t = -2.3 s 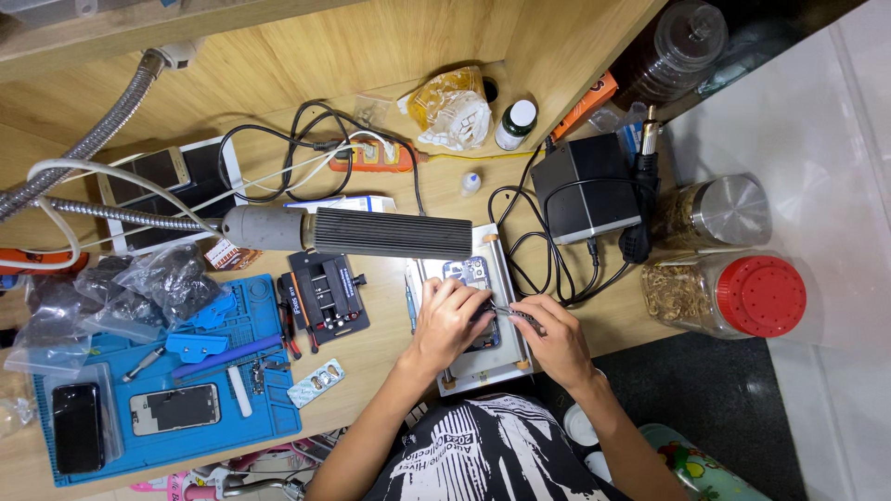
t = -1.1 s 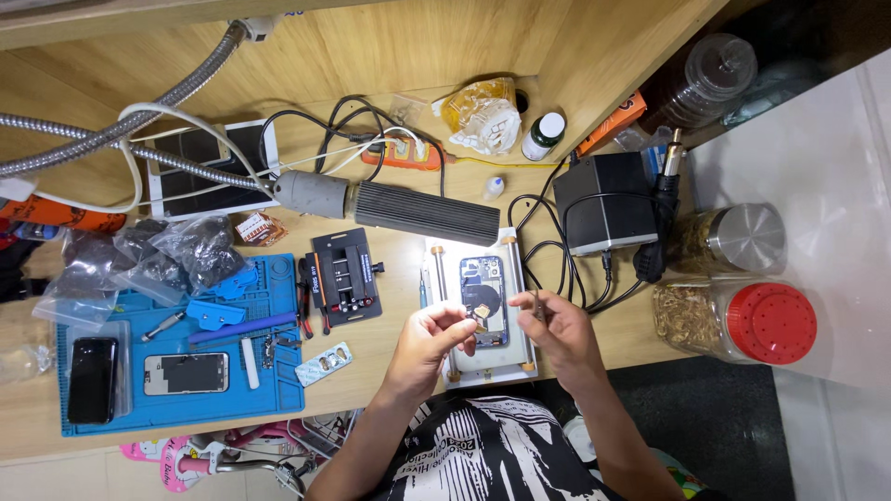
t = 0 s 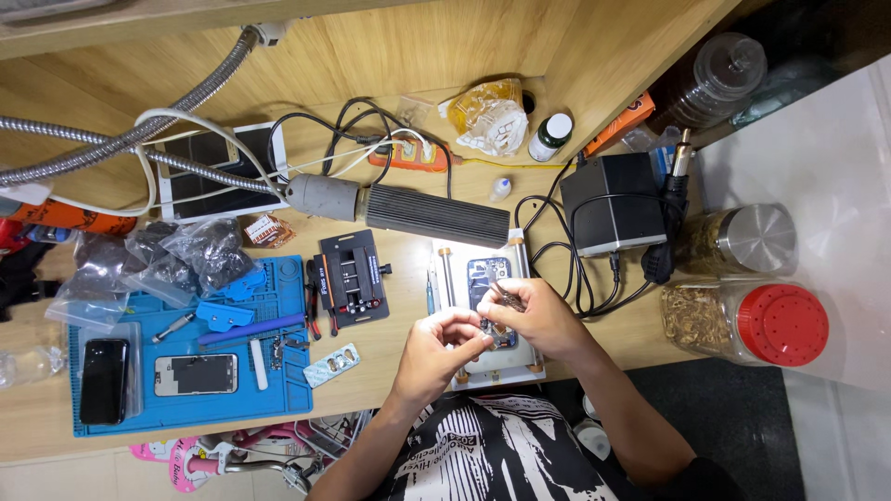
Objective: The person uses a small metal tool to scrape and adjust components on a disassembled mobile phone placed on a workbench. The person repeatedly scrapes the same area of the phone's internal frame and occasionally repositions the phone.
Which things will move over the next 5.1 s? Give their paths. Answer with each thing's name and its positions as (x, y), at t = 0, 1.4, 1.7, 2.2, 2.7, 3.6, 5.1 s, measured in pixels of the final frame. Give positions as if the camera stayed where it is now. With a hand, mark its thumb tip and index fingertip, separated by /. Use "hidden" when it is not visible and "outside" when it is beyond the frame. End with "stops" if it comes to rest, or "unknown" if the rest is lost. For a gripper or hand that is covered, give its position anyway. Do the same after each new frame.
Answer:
perforated metal tweezers: (504, 296) (520, 284) (539, 300) (522, 347) (512, 347) (528, 328) (548, 318)
small phone flex cable component: (489, 328) (466, 318) (467, 332) (491, 362) (481, 357) hidden hidden
left hand: (487, 342)/(484, 326) (460, 323)/(470, 319) (460, 336)/(470, 330) (481, 367)/(491, 356) (474, 360)/(483, 353) (305, 328)/(302, 326) (467, 332)/(475, 315)
right hand: (483, 310)/(484, 315) (498, 297)/(494, 300) (514, 306)/(509, 309) (498, 349)/(497, 354) (489, 347)/(488, 353) (508, 328)/(506, 329) (541, 322)/(545, 302)

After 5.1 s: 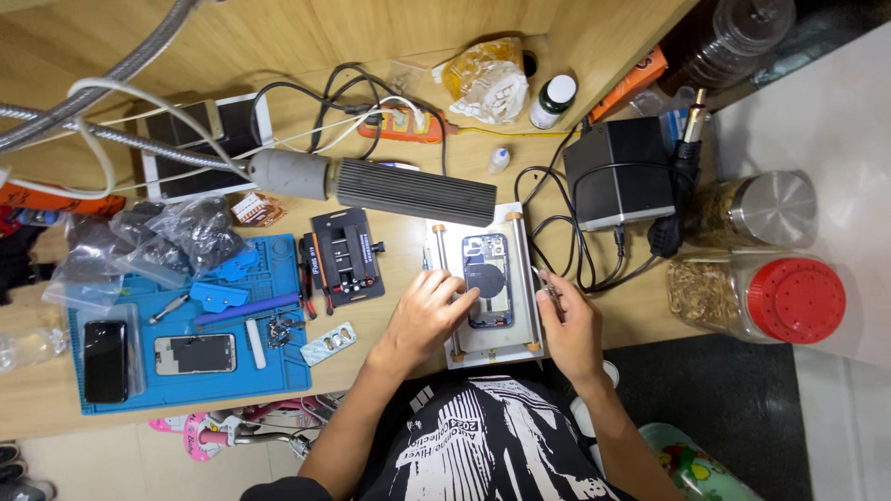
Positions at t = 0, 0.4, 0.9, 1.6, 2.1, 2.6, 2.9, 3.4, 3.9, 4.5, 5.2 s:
disassembled blue phone frame: (487, 281) (487, 281) (487, 281) (487, 281) (487, 281) (479, 282) (479, 295) (473, 298) (484, 283) stops
perforated metal tweezers: (548, 291) (539, 301) (573, 246) (536, 280) (521, 283) (519, 289) (498, 289) (456, 270) (574, 188) (556, 223) (533, 270)
small dropper bottle with blue tip: (500, 159) (500, 159) (500, 159) (500, 159) (500, 159) (500, 159) (500, 159) (500, 159) (500, 159) (500, 158) (503, 266)
left hand: (464, 307)/(472, 290) (476, 306)/(483, 287) (429, 284)/(425, 276) (470, 309)/(459, 312) (469, 313)/(458, 316) (471, 315)/(461, 317) (457, 327)/(448, 324) (452, 317)/(447, 314) (457, 318)/(451, 317) (449, 311)/(442, 304) (492, 302)/(480, 268)
right hand: (541, 295)/(545, 274) (530, 301)/(535, 285) (553, 235)/(555, 231) (519, 280)/(521, 274) (504, 281)/(512, 283) (503, 284)/(513, 287) (501, 279)/(505, 276) (466, 284)/(462, 278) (542, 179)/(543, 176) (492, 173)/(502, 141) (495, 288)/(511, 240)

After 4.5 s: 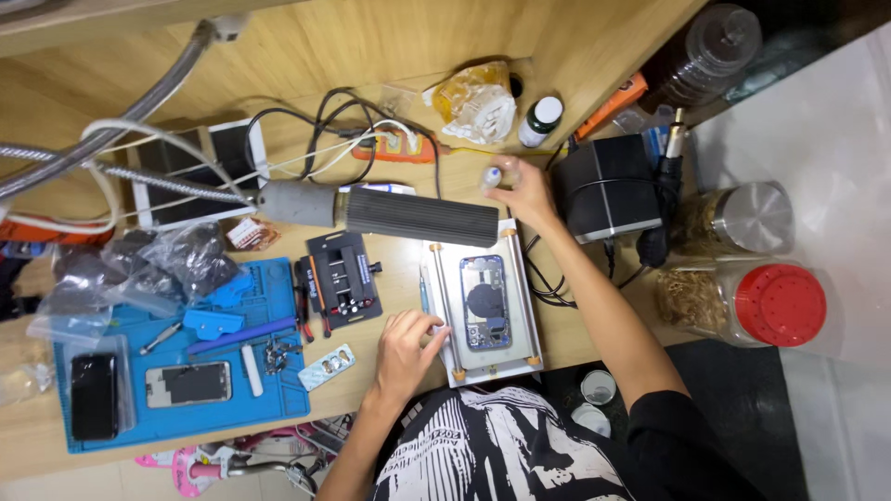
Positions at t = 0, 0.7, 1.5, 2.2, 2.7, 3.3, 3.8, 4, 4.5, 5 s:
perforated metal tweezers: (549, 243) (529, 291) (534, 342) (517, 338) (507, 336) (506, 336) (506, 333) (506, 332) (513, 328) (510, 191)
small dropper bottle with blue tip: (491, 178) (500, 289) (516, 328) (501, 326) (495, 324) (495, 324) (494, 318) (494, 318) (499, 314) (508, 181)
left hand: (448, 333)/(441, 326) (491, 323)/(477, 291) (461, 344)/(450, 286) (462, 351)/(460, 272) stops
right hand: (484, 193)/(493, 162) (493, 310)/(507, 263) (515, 346)/(517, 310) (513, 344)/(505, 312) (508, 344)/(499, 311) (508, 344)/(499, 309) (505, 339)/(499, 306) (504, 339)/(498, 305) (505, 332)/(505, 299) (499, 199)/(510, 179)

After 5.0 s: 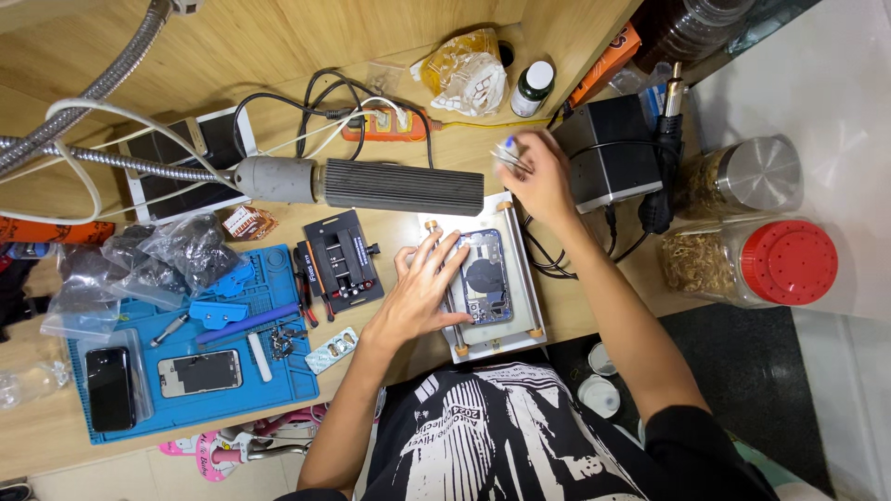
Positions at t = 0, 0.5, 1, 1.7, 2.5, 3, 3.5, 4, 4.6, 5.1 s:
perforated metal tweezers: (511, 161) (499, 157) (558, 209) (502, 321) (493, 320) (492, 319) (490, 316) stops
small dropper bottle with blue tip: (508, 150) (496, 147) stops
right hand: (500, 170)/(511, 148) (492, 159)/(498, 133) (545, 207)/(546, 192) (494, 320)/(499, 307) (487, 320)/(491, 310) (486, 317)/(490, 307) stops

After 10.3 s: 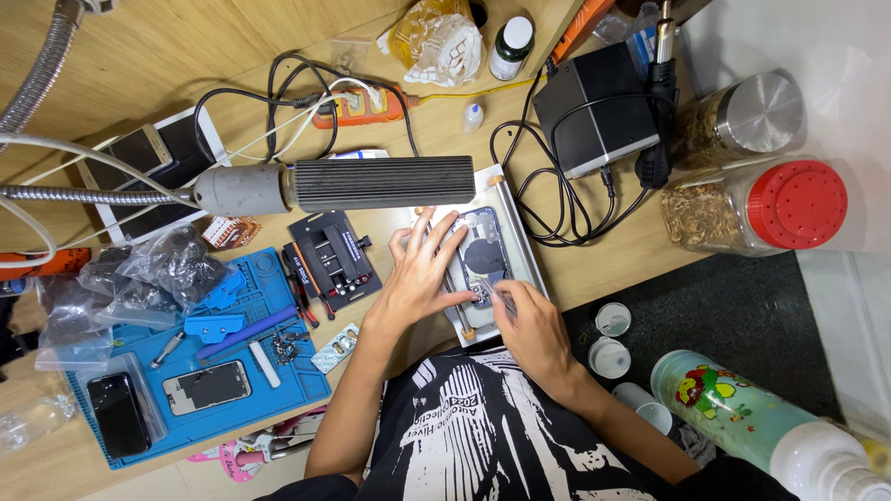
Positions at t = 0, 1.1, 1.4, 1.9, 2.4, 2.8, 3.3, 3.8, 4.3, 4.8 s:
perforated metal tweezers: (504, 301) (482, 293) (498, 285) (495, 284) stops
right hand: (495, 299)/(500, 286) (475, 294)/(475, 282) (494, 290)/(501, 266) (493, 290)/(494, 274) (488, 289)/(491, 272) (490, 292)/(491, 275) (488, 290)/(489, 274) (485, 286)/(487, 273) (487, 291)/(486, 277) (488, 294)/(487, 280)

